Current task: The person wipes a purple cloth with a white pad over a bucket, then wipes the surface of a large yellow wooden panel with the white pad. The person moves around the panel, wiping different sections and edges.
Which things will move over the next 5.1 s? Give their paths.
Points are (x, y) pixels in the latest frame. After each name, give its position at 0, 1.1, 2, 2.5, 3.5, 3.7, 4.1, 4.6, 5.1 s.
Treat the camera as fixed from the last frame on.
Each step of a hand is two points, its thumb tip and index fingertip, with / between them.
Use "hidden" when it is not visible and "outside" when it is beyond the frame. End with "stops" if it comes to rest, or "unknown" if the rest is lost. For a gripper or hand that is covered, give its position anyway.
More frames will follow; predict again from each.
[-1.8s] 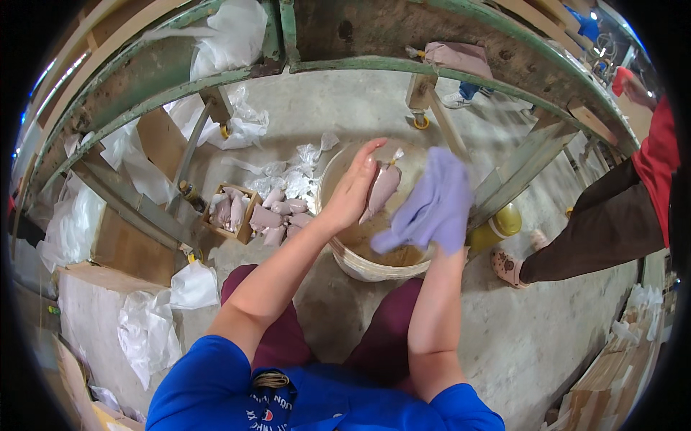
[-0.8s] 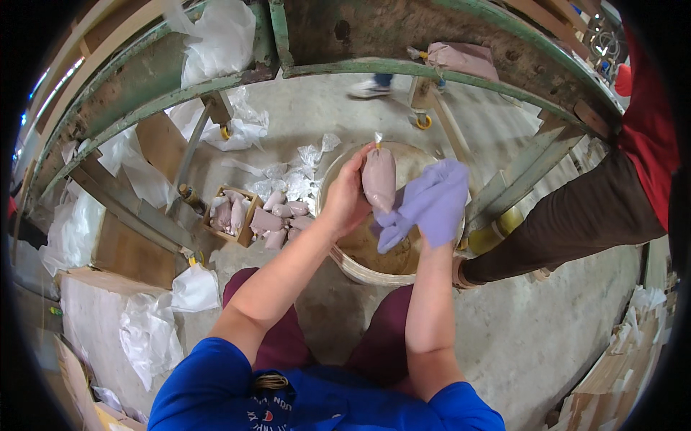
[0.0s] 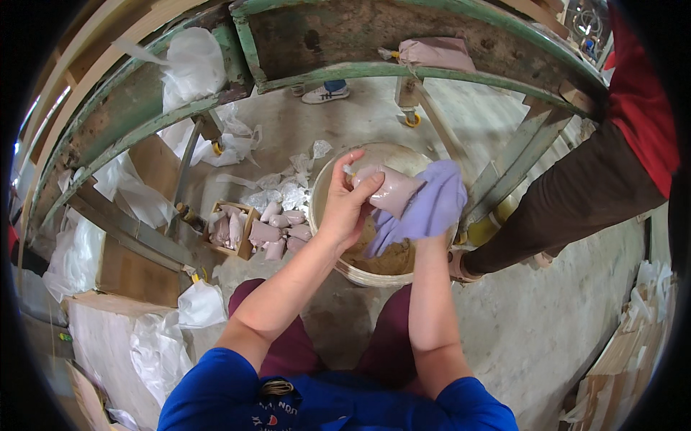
small pink putty pouch: (390, 190) (392, 189) (388, 195) (379, 202) (383, 203) (393, 176) (397, 179) (374, 176) (374, 187)
left hand: (380, 175)/(365, 160) (396, 208)/(396, 180) (390, 214)/(399, 183) (391, 219)/(391, 179) (360, 176)/(395, 208) (371, 165)/(390, 176) (388, 179)/(390, 172) (344, 156)/(390, 166) (347, 170)/(391, 189)
right hand: (453, 171)/(436, 161) (415, 181)/(420, 163) (419, 181)/(421, 174) (403, 190)/(403, 179) (433, 175)/(423, 170) (420, 168)/(422, 167) (424, 179)/(424, 176) (405, 185)/(398, 169) (433, 171)/(432, 158)

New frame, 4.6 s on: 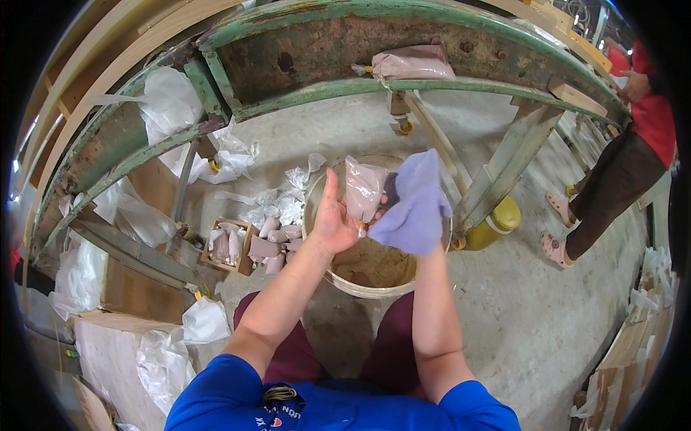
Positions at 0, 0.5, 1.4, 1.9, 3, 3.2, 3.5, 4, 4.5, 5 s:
purple cloth: (417, 207) (417, 217) (416, 215) (412, 216) (451, 213) (423, 209) (444, 206) (437, 214) (417, 199) (423, 207)
small pink putty pouch: (364, 190) (363, 202) (372, 198) (375, 198) (373, 205) (378, 200) (401, 212) (373, 205) (373, 212) (376, 230)
left hand: (333, 171)/(380, 178) (336, 186)/(381, 202) (359, 183)/(372, 177) (383, 204)/(379, 186) (367, 193)/(371, 185) (375, 193)/(375, 182) (412, 219)/(403, 204) (360, 181)/(390, 193) (359, 187)/(374, 190) (369, 192)/(387, 200)
right hand: (396, 197)/(389, 181) (424, 180)/(423, 167) (421, 185)/(413, 174) (404, 187)/(405, 179) (430, 196)/(432, 194) (401, 186)/(408, 179) (429, 184)/(438, 176) (454, 177)/(444, 191) (389, 184)/(401, 167) (415, 182)/(427, 165)

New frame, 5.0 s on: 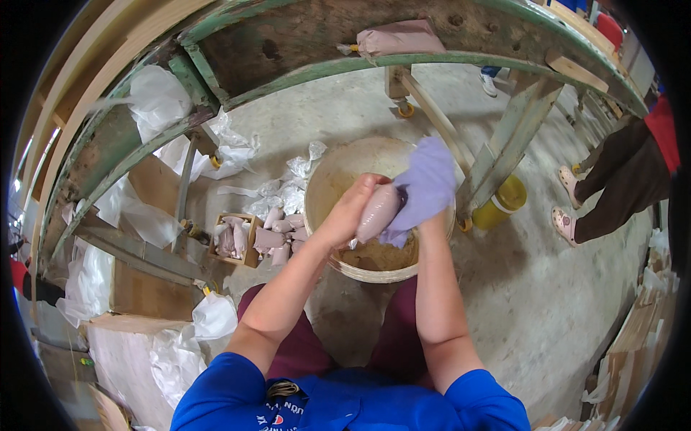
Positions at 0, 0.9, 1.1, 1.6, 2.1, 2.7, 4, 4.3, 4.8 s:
purple cloth: (425, 187) (417, 186) (426, 188) (401, 195) (394, 183) (425, 186) (420, 199) (383, 206) (366, 184)
small pink putty pouch: (378, 212) (385, 215) (384, 199) (365, 170) (352, 170) (356, 169) (352, 184) (329, 177) (331, 155)
left hand: (368, 174)/(388, 182) (386, 192)/(395, 189) (377, 185)/(392, 184) (348, 169)/(359, 153) (312, 163)/(329, 142) (346, 156)/(364, 156) (347, 180)/(371, 170) (328, 172)/(342, 163) (300, 140)/(335, 135)
right hand: (415, 162)/(426, 144) (394, 169)/(403, 154) (414, 154)/(415, 150) (370, 175)/(382, 157) (368, 157)/(378, 151) (418, 149)/(416, 154) (400, 176)/(401, 163) (413, 171)/(412, 174) (374, 173)/(368, 151)

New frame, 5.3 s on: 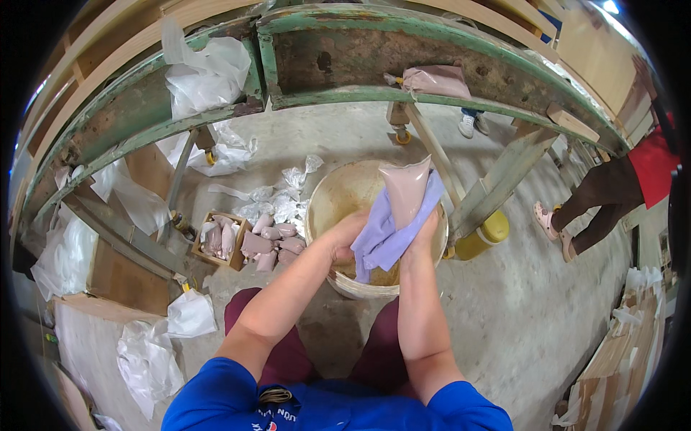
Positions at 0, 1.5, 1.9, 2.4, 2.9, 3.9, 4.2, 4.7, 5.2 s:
purple cloth: (389, 232) (416, 201) (382, 200) (336, 215) (367, 221) (388, 197) (378, 218) (386, 217) (419, 208)
small pink putty pouch: (406, 191) (430, 176) (393, 178) (340, 182) (355, 195) (363, 197) (360, 208) (355, 229) (366, 200)
left hand: (380, 211)/(390, 211) (414, 236)/(420, 207) (385, 191)/(376, 159) (327, 163)/(334, 158) (338, 163)/(338, 156) (341, 171)/(363, 163) (365, 196)/(370, 168) (360, 203)/(369, 171) (378, 204)/(371, 164)
right hand: (430, 185)/(414, 171) (433, 197)/(423, 184) (398, 194)/(396, 177) (340, 206)/(346, 175) (371, 204)/(369, 187) (400, 193)/(397, 178) (389, 189)/(387, 177) (379, 205)/(372, 191) (420, 189)/(415, 183)

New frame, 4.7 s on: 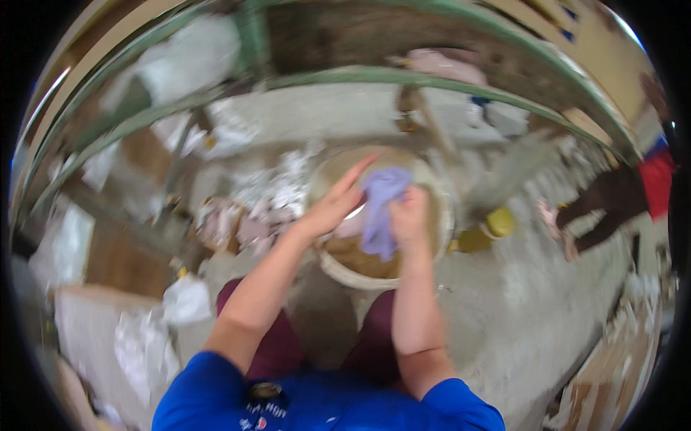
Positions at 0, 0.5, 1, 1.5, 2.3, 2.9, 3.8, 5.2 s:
purple cloth: (383, 208) (411, 200) (369, 249) (366, 218) (415, 230) (415, 249) stops
small pink putty pouch: (351, 220) (363, 190) (366, 183) (266, 178) hidden hidden hidden hidden
large pink pouch with yellow nozzle: (445, 65) (445, 65) (445, 65) (445, 65) (445, 65) (445, 65) hidden outside
left hand: (357, 193)/(367, 160) (375, 194)/(369, 153) (379, 193)/(355, 152) (260, 160)/(252, 157) (280, 189)/(285, 188) (300, 218)/(300, 194) (102, 349)/(112, 341) unknown
right hand: (376, 195)/(370, 181) (420, 180)/(414, 173) (387, 182)/(376, 164) (363, 187)/(361, 181) (455, 265)/(438, 243) (414, 267)/(410, 242) (446, 115)/(447, 118) (528, 43)/(498, 40)

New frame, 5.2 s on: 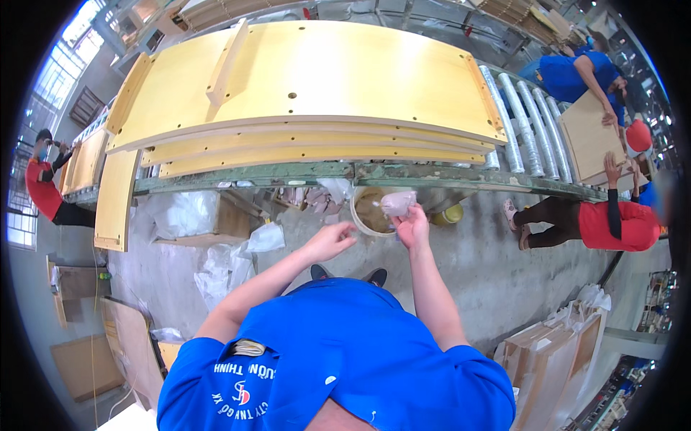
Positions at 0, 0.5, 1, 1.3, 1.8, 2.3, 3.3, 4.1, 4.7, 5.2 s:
large pink pouch with yellow nozzle: (397, 203) (414, 187) hidden hidden hidden hidden hidden hidden hidden hidden
left hand: (355, 240)/(355, 230) (257, 297)/(255, 293) (254, 310)/(254, 310) (265, 297)/(265, 297) (288, 308)/(288, 307) (269, 319)/(269, 318) (385, 288)/(380, 283) (427, 250)/(425, 246) (408, 217)/(402, 206) (399, 223)/(392, 215)
right hand: (411, 207)/(412, 199) (409, 185)/(411, 181) (413, 182)/(417, 179) (422, 201)/(428, 197) (371, 232)/(372, 231) (350, 254)/(351, 251) (426, 363)/(423, 363) (439, 299)/(438, 298) (426, 296)/(423, 294) (427, 294)/(425, 292)

